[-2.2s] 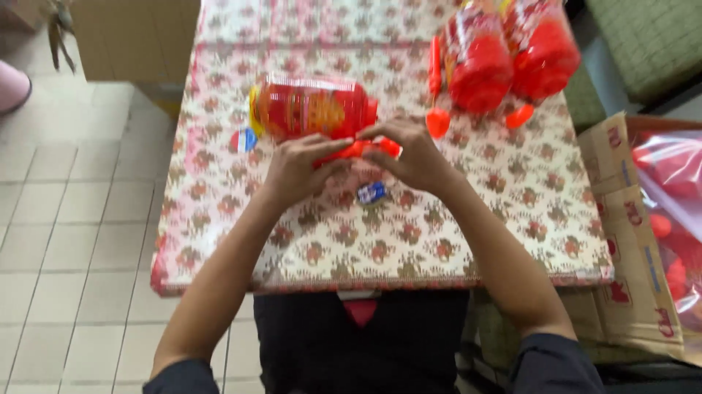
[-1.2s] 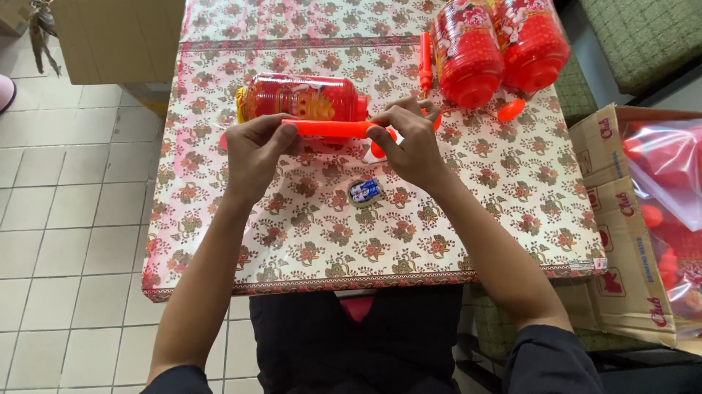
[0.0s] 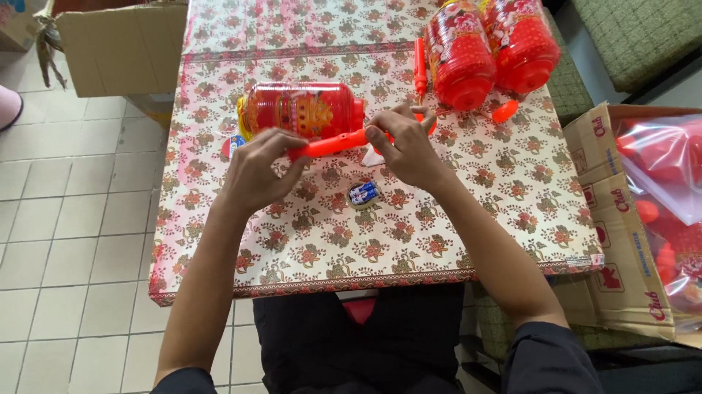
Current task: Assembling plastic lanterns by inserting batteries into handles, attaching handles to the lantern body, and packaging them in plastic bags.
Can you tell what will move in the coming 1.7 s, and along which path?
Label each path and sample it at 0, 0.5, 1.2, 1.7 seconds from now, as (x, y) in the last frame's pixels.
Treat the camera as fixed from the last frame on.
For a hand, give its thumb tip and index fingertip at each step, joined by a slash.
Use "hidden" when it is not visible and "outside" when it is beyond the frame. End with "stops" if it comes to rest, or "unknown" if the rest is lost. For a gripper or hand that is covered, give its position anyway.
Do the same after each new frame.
red floral lantern with yellow tassel: (302, 111) (318, 112) (362, 87) (428, 69)
orange-red lantern handle: (329, 146) (333, 142) (321, 17) (373, 27)
left hand: (312, 159)/(310, 147) (322, 152)/(330, 94) (338, 40)/(334, 74) (390, 33)/(399, 71)
right hand: (365, 128)/(367, 136) (358, 140)/(363, 144) (419, 95)/(408, 98) (408, 107)/(425, 80)

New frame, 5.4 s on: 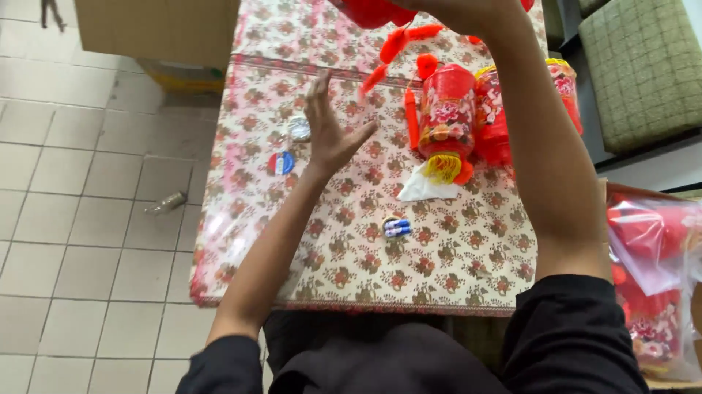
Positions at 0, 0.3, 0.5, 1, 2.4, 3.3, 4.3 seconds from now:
red and gold lantern with yellow tassel: hidden (392, 62) (388, 116) (369, 197) (368, 182) stops
orange-red lantern handle: hidden (336, 121) (333, 182) (341, 235) (357, 233) stops
orange-red handle cap with wire: hidden hidden hidden (371, 233) (392, 229) stops
left hand: (378, 121)/(331, 75) (352, 127)/(343, 118) (330, 198)/(330, 193) (342, 242)/(348, 226) (353, 236)/(349, 225) (348, 246)/(342, 233) (359, 243)/(352, 232)

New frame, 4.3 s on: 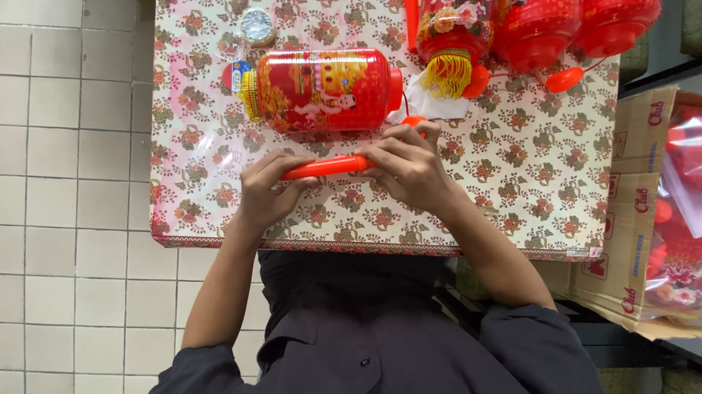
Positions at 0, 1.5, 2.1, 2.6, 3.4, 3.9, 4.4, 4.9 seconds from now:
orange-red lantern handle: (320, 167) (328, 161) (325, 165) (322, 171) (316, 164) (313, 163) (296, 158) (311, 164)
orange-red handle cap with wire: (364, 162) (364, 157) (362, 164) (362, 162) (385, 133) stops
left hand: (322, 176)/(315, 162) (340, 169)/(337, 155) (333, 170)/(330, 161) (338, 181)/(331, 159) (323, 176)/(321, 156) (317, 173)/(319, 151) (300, 165)/(322, 145) (323, 175)/(328, 138)
right hand: (358, 168)/(361, 154) (354, 164)/(358, 146) (354, 171)/(358, 156) (354, 171)/(354, 152) (380, 139)/(383, 125) (387, 138)/(390, 130) (382, 161)/(391, 154) (390, 147)/(390, 141)

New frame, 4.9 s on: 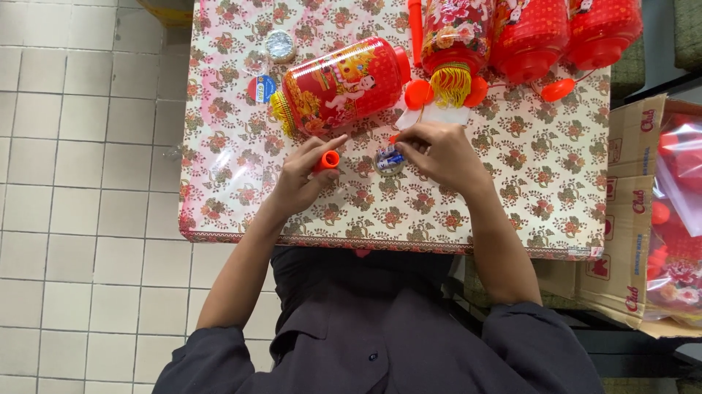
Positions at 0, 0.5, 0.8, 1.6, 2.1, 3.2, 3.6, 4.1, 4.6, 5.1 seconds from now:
orange-red lantern handle: (328, 161) (330, 168) (330, 166) (326, 165) (321, 160) (381, 135) (371, 127) (341, 116) (365, 128) (364, 130)
orange-red handle cap with wire: (394, 139) (394, 139) (394, 139) (394, 139) (394, 139) hidden hidden (400, 138) (402, 110) (392, 125)
blue and white AA battery: (389, 155) (388, 145) (367, 155) (331, 162) (323, 159) hidden hidden hidden hidden hidden
blue and white AA battery: (391, 163) (391, 163) (391, 163) (391, 160) (391, 159) (396, 122) (376, 121) (339, 98) (375, 124) hidden
left hand: (338, 170)/(343, 138) (348, 179)/(344, 156) (346, 178)/(342, 154) (342, 178)/(336, 151) (335, 169)/(335, 147) (394, 145)/(395, 119) (384, 139)/(381, 115) (337, 120)/(357, 90) (361, 132)/(379, 114) (373, 139)/(376, 117)
right hand: (399, 148)/(398, 142) (392, 148)/(405, 138) (373, 155)/(384, 144) (332, 168)/(329, 165) (394, 165)/(395, 150) (399, 117)/(405, 111) (383, 131)/(381, 123) (407, 140)/(395, 134) (395, 123)/(401, 100) (393, 129)/(396, 120)

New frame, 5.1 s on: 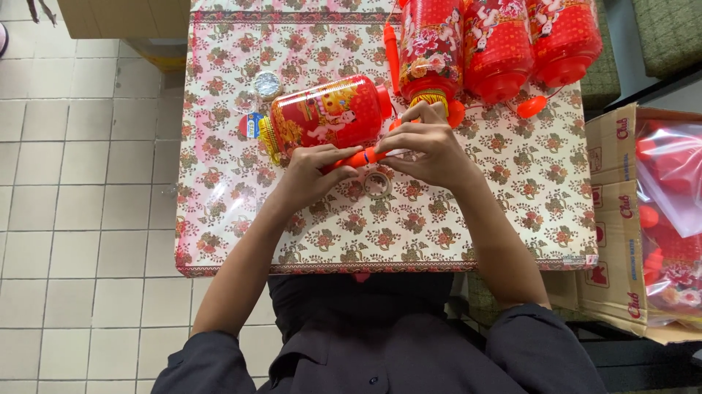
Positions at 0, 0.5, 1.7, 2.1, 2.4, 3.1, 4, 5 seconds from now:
orange-red lantern handle: (348, 161) (350, 162) (354, 163) (351, 168) (333, 184) (342, 167) (346, 167) (347, 159)
orange-red handle cap with wire: (375, 154) (372, 155) (375, 156) (367, 164) (358, 175) (367, 163) (366, 162) (369, 154)
left hand: (358, 169)/(359, 148) (354, 171)/(358, 151) (356, 172)/(359, 152) (351, 172)/(357, 162) (336, 164)/(353, 185) (356, 177)/(356, 157) (358, 172)/(357, 156) (352, 169)/(351, 154)
right hand: (375, 158)/(377, 150) (373, 158)/(374, 152) (370, 166)/(374, 152) (364, 172)/(367, 164) (366, 179)/(361, 179) (365, 167)/(367, 157) (362, 163)/(365, 157) (361, 166)/(362, 149)

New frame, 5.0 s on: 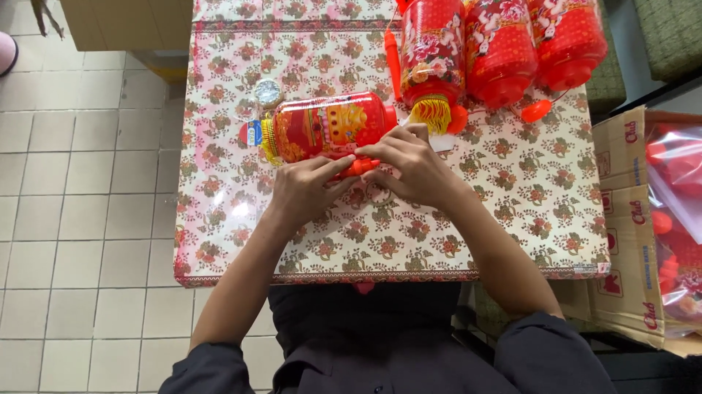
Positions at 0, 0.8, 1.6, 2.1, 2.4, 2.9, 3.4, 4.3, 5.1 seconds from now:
left hand: (354, 178)/(352, 163) (335, 166)/(337, 156) (342, 167)/(342, 157) (340, 163)/(340, 154) (341, 165)/(341, 155) (340, 163)/(340, 154) (346, 172)/(344, 160) (346, 173)/(345, 165) (347, 177)/(347, 167)
right hand: (363, 176)/(364, 158) (370, 165)/(373, 153) (365, 168)/(370, 155) (365, 172)/(370, 148) (367, 165)/(371, 152) (367, 169)/(373, 148) (370, 170)/(376, 163) (370, 176)/(381, 174) (367, 182)/(386, 176)

